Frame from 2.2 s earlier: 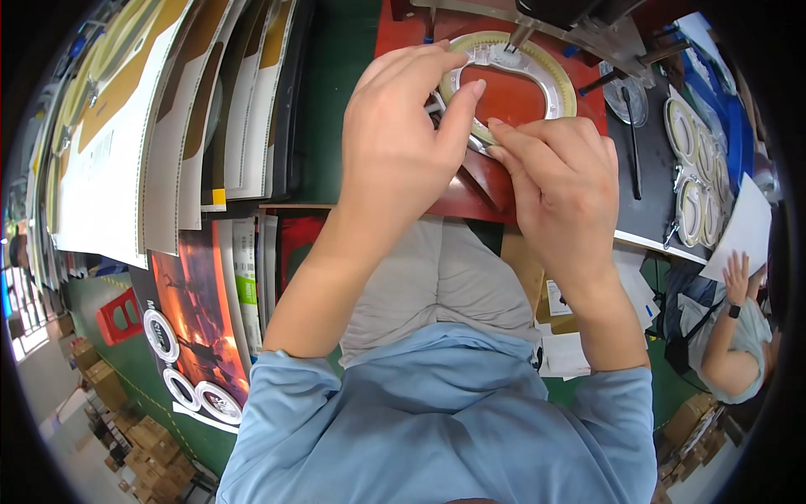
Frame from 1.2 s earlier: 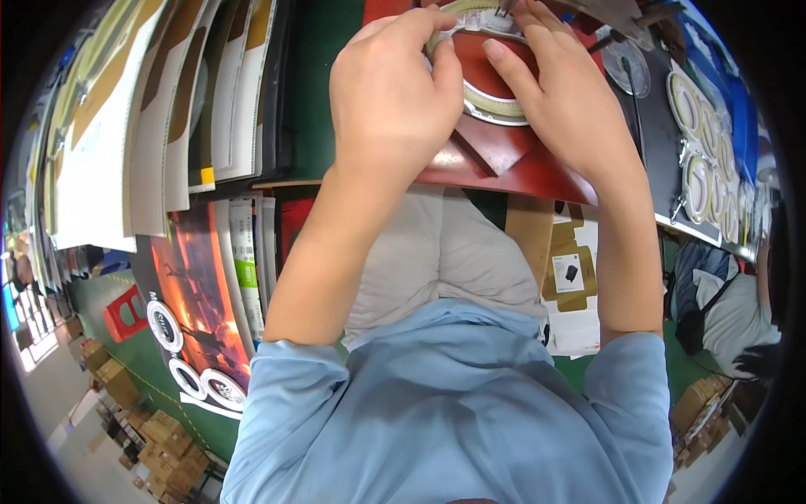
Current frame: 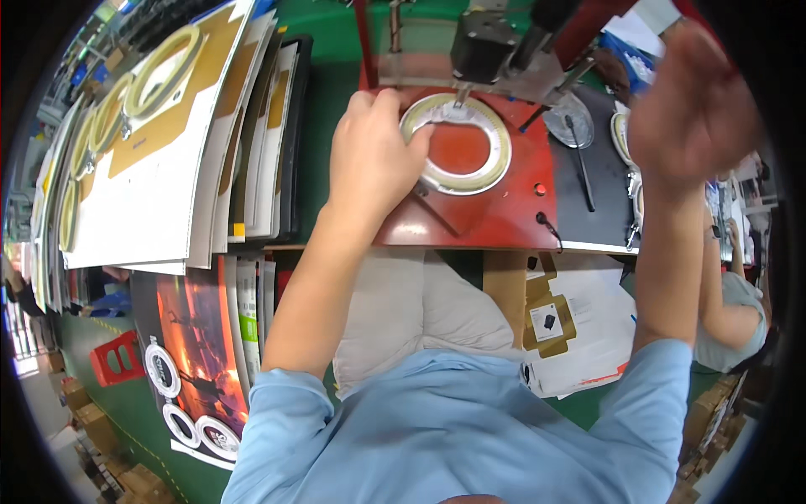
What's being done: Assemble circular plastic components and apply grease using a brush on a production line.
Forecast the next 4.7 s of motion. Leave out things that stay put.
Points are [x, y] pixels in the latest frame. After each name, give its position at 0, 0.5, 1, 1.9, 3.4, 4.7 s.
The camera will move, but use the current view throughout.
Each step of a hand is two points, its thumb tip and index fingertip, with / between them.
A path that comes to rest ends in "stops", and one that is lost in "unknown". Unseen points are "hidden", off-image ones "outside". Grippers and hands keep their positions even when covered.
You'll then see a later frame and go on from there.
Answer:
white and yellow ring assembly: [456, 142] [459, 150] [481, 197] [452, 196] [505, 236] [522, 228]
black grease brush: [581, 164] [581, 164] [581, 164] [585, 130] [563, 196] [590, 164]
left hand: [425, 127]/[405, 107] [427, 140]/[418, 141] [415, 191]/[432, 180] [395, 192]/[411, 178] [466, 241]/[470, 210] [493, 246]/[489, 209]

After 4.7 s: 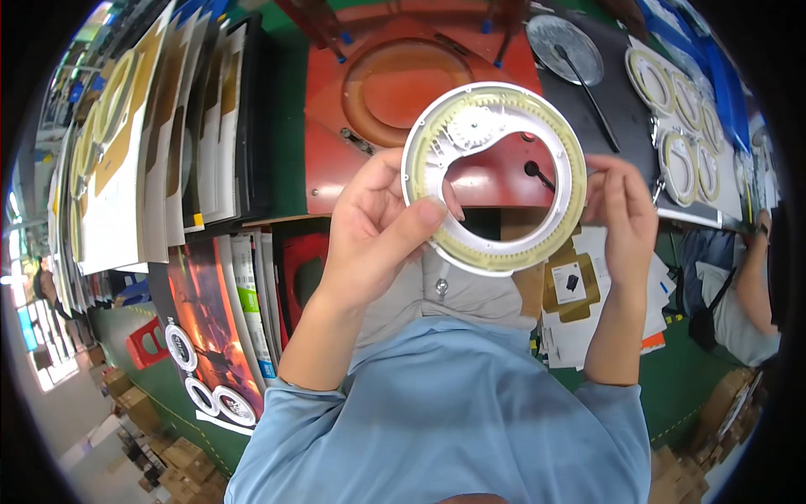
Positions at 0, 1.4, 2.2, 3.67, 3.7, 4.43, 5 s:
white and yellow ring assembly: [494, 179] [741, 221] hidden hidden hidden hidden hidden
yellowish toothed ring with strap: [117, 93] [117, 93] [117, 93] [117, 93] [117, 93] [143, 78] [314, 206]
left hand: [439, 205]/[438, 160] [464, 265]/[466, 247] [341, 280]/[344, 287] [407, 164]/[421, 130] [409, 165]/[424, 130] [122, 94]/[116, 97] [215, 205]/[176, 195]
right hand: [609, 172]/[590, 154] [725, 223]/[717, 223] [546, 271]/[545, 274] [487, 182]/[477, 158] [480, 174]/[471, 149] [405, 290]/[391, 274] [428, 289]/[381, 203]

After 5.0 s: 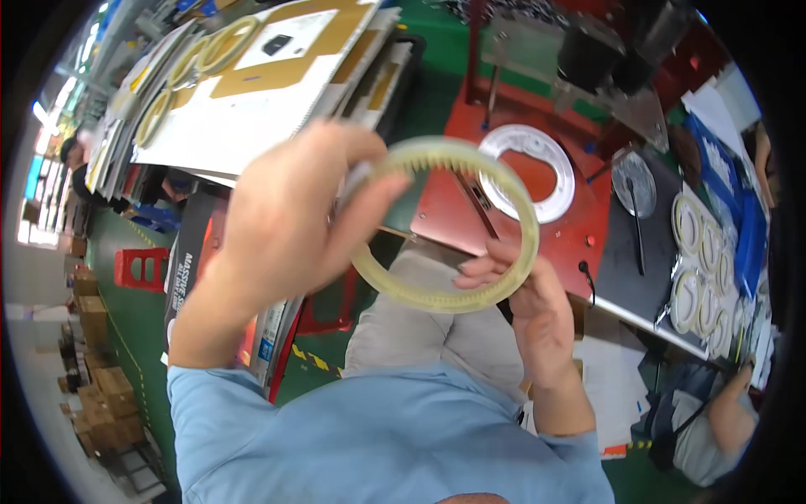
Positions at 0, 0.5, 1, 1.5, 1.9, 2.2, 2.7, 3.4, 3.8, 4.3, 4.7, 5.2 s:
black grease brush: [637, 227] [637, 227] [634, 205] [637, 187] [633, 185] [629, 182] [649, 215] [540, 254] [571, 284] [568, 366] [646, 234] [641, 213]
yellowish toothed ring with strap: [441, 226] [517, 301] [517, 281] [501, 268] [503, 269] [503, 272] [512, 292] [520, 308] [510, 308] [508, 337] [485, 311] [481, 240]
left hand: [389, 181]/[369, 152] [451, 298]/[471, 271] [472, 283]/[482, 252] [461, 262]/[468, 240] [460, 264]/[471, 240] [459, 266]/[470, 243] [457, 256]/[477, 224] [462, 256]/[485, 234] [461, 277]/[468, 242] [477, 324]/[507, 324] [428, 294]/[459, 273] [424, 227]/[434, 196]
right hand: [517, 317]/[493, 246] [539, 311]/[545, 299] [634, 238]/[633, 233] [644, 209]/[648, 207] [644, 205]/[645, 201] [643, 202]/[644, 198] [664, 251]/[662, 241] [599, 295]/[595, 266] [625, 332]/[629, 289] [614, 378]/[609, 356] [654, 265]/[643, 253] [645, 236]/[649, 234]

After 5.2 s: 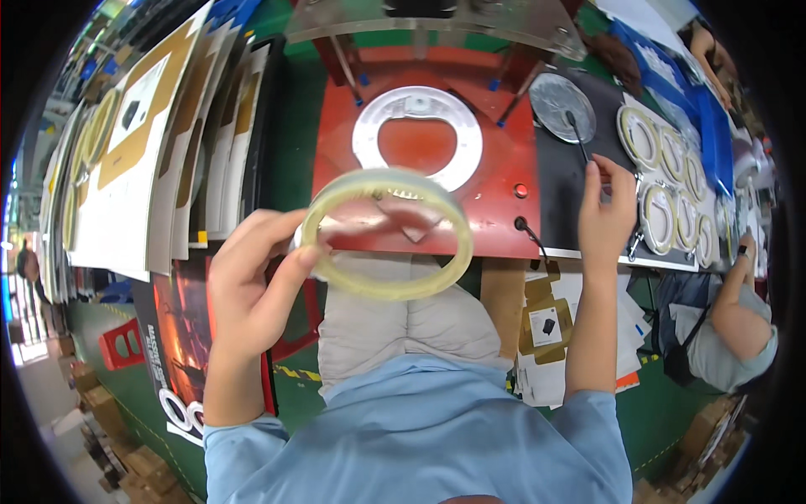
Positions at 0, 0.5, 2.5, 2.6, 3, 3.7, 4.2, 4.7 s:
black grease brush: [581, 142] [572, 159] stops
yellowish toothed ring with strap: [387, 234] [430, 137] [418, 113] [416, 116] [418, 116] [418, 116] [417, 117] [414, 123]
left hand: [312, 247]/[312, 210] [379, 132]/[359, 141] [463, 145]/[455, 107] [433, 162]/[431, 121] [333, 202]/[312, 167] [348, 190]/[337, 162] [419, 177]/[417, 165] [384, 188]/[381, 178]
right hand: [592, 167]/[596, 163] [402, 185]/[412, 159] [708, 92]/[712, 81] unknown

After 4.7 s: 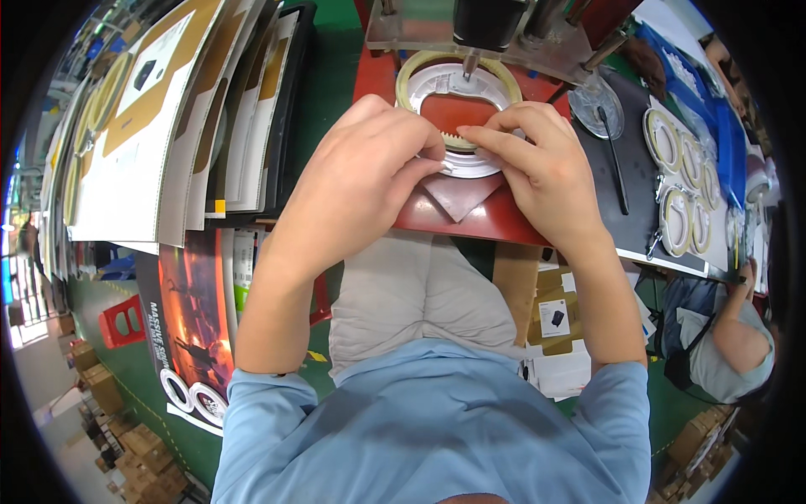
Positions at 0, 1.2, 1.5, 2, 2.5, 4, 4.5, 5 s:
white plastic ring housing: [458, 121] [458, 121] [458, 121] [458, 121] [457, 126] [428, 109] [461, 205] [695, 266]
yellowish toothed ring with strap: [458, 101] [469, 108] [465, 113] [468, 118] [463, 122] [423, 112] [444, 200] [699, 269]
left hand: [427, 164]/[427, 153] [415, 180]/[428, 154] [405, 179]/[408, 147] [426, 110]/[417, 90] [416, 103]/[423, 88] [386, 110]/[375, 104] [400, 241]/[403, 196] [537, 322]/[549, 300]
right hand: [500, 152]/[475, 134] [483, 165]/[470, 141] [468, 166]/[455, 144] [468, 169]/[453, 148] [475, 136]/[483, 96] unknown

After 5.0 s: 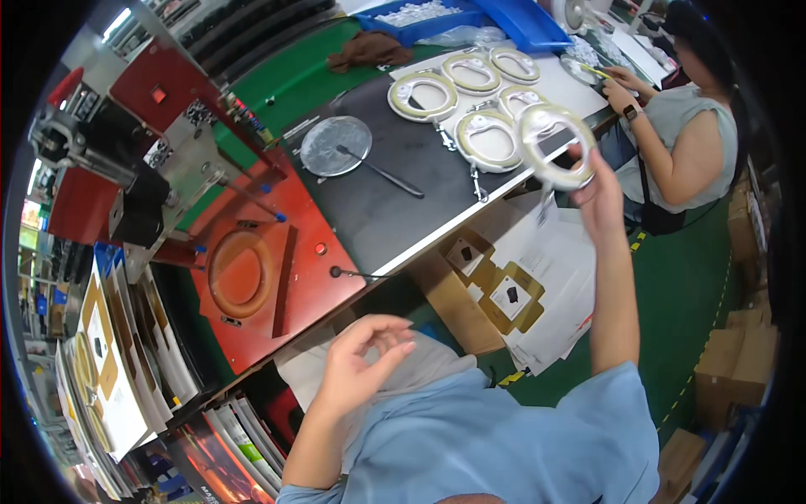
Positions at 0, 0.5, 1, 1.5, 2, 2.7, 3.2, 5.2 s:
black grease brush: [380, 171] [380, 171] [380, 171] [380, 171] [380, 171] [380, 171] [380, 171] [347, 131]
white plastic ring housing: [557, 146] [572, 114] hidden hidden hidden hidden hidden hidden
yellowish toothed ring with strap: [557, 146] [572, 114] hidden hidden hidden hidden hidden hidden
white plastic ring housing: outside outside outside outside [237, 474] [236, 277] [242, 273] [242, 273]
yellowish toothed ring with strap: [86, 362] hidden hidden hidden hidden [91, 351] [96, 341] [300, 324]
left hand: [409, 348]/[405, 325] [350, 370]/[343, 360] [258, 446]/[259, 445] outside [249, 487]/[237, 473] [83, 363]/[75, 361] [89, 359]/[89, 359] [279, 364]/[265, 341]
right hand: [594, 154]/[569, 148] [591, 115]/[586, 125] [542, 135]/[533, 137] [336, 374]/[343, 376] [278, 450]/[245, 423] [288, 286]/[255, 268] [311, 336]/[272, 314] [377, 138]/[384, 131]

